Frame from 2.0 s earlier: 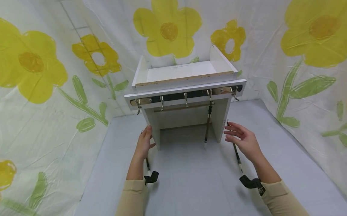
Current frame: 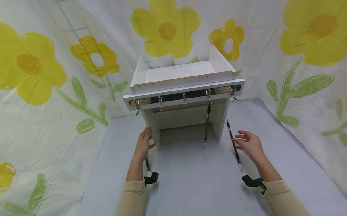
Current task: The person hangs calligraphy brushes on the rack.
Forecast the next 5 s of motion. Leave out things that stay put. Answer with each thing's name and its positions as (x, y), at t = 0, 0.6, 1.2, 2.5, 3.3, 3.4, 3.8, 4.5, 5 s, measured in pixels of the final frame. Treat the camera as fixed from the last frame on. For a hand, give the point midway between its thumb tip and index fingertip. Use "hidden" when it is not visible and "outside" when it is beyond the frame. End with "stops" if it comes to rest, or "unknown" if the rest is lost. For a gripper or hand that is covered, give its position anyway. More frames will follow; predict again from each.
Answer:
brown calligraphy brush with dark tip: (234, 146) (234, 146) (231, 147) (234, 145) (236, 142) (237, 142) (239, 140) (239, 134) (239, 133)
right hand: (233, 135) (233, 138) (230, 141) (232, 143) (235, 141) (235, 141) (235, 137) (235, 132) (236, 131)

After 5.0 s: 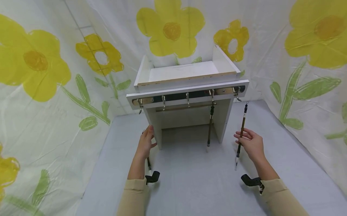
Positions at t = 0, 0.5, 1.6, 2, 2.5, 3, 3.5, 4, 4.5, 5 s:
brown calligraphy brush with dark tip: (241, 134) (241, 133) (243, 131) (244, 130) (244, 129) (244, 128) (244, 126) (244, 124) (245, 123) (245, 121)

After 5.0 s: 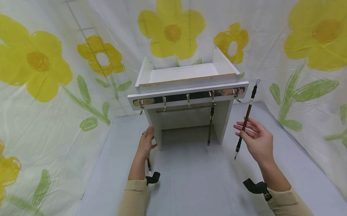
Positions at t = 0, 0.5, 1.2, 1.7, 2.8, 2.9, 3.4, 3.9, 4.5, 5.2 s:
brown calligraphy brush with dark tip: (245, 122) (244, 122) (243, 122) (238, 123) (226, 125) (225, 125) (217, 126) (211, 128) (207, 132) (201, 136)
right hand: (240, 123) (239, 123) (236, 125) (232, 127) (220, 130) (219, 131) (211, 132) (207, 134) (202, 137) (197, 142)

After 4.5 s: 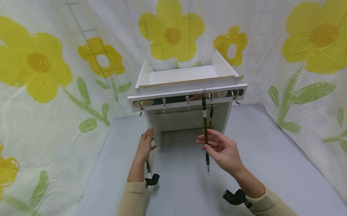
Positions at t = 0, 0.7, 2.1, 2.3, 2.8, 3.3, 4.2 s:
brown calligraphy brush with dark tip: (206, 133) (200, 137) (195, 143) (194, 144) (194, 145) (194, 145) (192, 143)
right hand: (201, 138) (196, 143) (191, 151) (191, 151) (191, 152) (190, 151) (189, 148)

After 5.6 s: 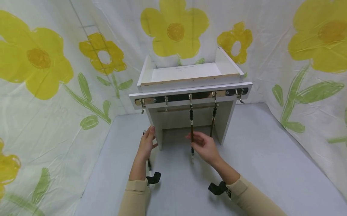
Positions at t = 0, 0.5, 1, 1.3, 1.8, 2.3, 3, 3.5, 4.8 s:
right hand: (188, 139) (195, 129) (201, 127) (210, 125) (225, 120) (234, 117) (245, 112) (240, 112) (228, 117)

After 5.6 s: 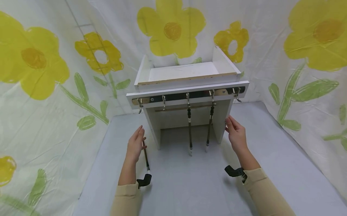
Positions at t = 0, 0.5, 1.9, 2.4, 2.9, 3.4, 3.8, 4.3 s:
brown calligraphy brush with white tip: (145, 154) (145, 154) (147, 153) (145, 155) (145, 155) (144, 150) (144, 146) (142, 144)
left hand: (140, 127) (137, 138) (142, 148) (143, 153) (140, 147) (140, 144) (142, 141) (141, 138)

